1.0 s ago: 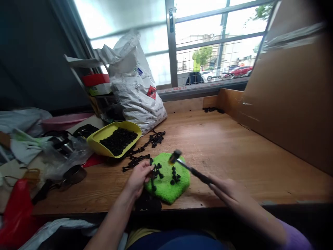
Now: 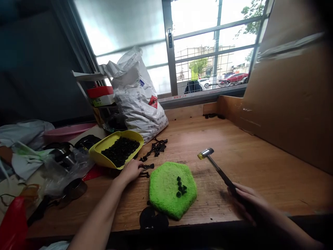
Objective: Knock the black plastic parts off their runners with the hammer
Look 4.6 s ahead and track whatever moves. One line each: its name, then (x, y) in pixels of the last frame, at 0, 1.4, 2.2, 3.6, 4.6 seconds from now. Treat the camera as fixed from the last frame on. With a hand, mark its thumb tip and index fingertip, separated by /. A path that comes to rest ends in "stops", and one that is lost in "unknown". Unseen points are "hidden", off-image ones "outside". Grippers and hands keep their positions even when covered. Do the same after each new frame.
hammer with yellow tip: (222, 174) (224, 173) (227, 174) (197, 179) (213, 177)
black plastic runner: (145, 167) (161, 168) (158, 165) (171, 173) (172, 175)
left hand: (142, 168)/(145, 166) (162, 173)/(166, 160) (162, 170)/(160, 166) (178, 169)/(171, 168) (175, 174)/(173, 172)
right hand: (233, 187)/(228, 194) (238, 189)/(230, 192) (238, 188)/(233, 194) (217, 190)/(223, 197) (233, 193)/(231, 201)

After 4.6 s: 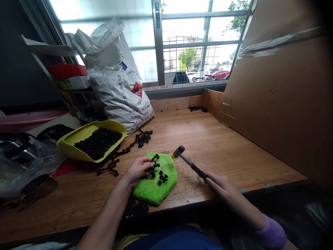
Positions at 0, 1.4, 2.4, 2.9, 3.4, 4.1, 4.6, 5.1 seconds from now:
hammer with yellow tip: (191, 165) (178, 166) (194, 161) (201, 159) (203, 160) stops
black plastic runner: (153, 165) (155, 172) hidden hidden hidden hidden hidden hidden
black plastic runner: (108, 169) (108, 169) (108, 169) (108, 169) (112, 178) (125, 174) (142, 175) (155, 173)
right hand: (207, 178)/(205, 184) (196, 177)/(201, 183) unknown

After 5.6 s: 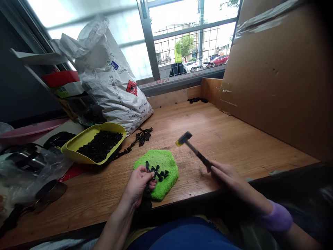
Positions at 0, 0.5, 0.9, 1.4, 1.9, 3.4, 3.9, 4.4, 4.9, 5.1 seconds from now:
hammer with yellow tip: (198, 154) (184, 165) (176, 174) (179, 171) (187, 170) (178, 176) (178, 177) (193, 165) (189, 167) (186, 162)
right hand: (211, 166)/(205, 169) (202, 179)/(205, 184) (198, 182)/(204, 188) (199, 181)/(204, 187) (204, 181)/(203, 187) (201, 183)/(206, 189) (200, 183)/(205, 188) (210, 177)/(207, 183) (207, 178)/(207, 185) (204, 174)/(204, 179)

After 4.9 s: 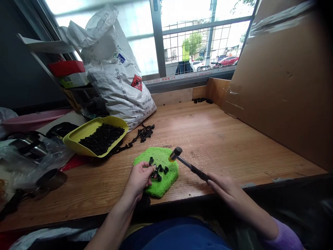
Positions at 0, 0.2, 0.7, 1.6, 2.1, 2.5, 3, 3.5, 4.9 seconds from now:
hammer with yellow tip: (191, 167) (188, 162) (177, 166) (179, 163) (205, 151) (205, 153) (206, 149) (207, 151) (205, 152)
black plastic runner: (125, 147) (125, 147) (125, 147) (125, 147) (125, 147) (125, 147) (125, 147) (125, 147) (139, 168)
right hand: (209, 180)/(208, 187) (207, 176)/(206, 181) (197, 174)/(203, 180) (198, 172)/(198, 176) (212, 162)/(211, 170) (213, 161)/(211, 170) (215, 160)/(211, 166) (215, 162)/(211, 168) (213, 163)/(210, 169)

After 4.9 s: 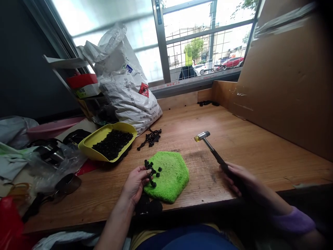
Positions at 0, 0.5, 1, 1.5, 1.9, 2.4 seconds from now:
hammer with yellow tip: (216, 156) (210, 157) (177, 161) (187, 163) (187, 166) (174, 166)
right hand: (225, 167)/(223, 174) (220, 170)/(216, 172) (193, 176)/(194, 180) (204, 175)/(203, 183) (203, 178)/(203, 185) (193, 171)/(196, 177)

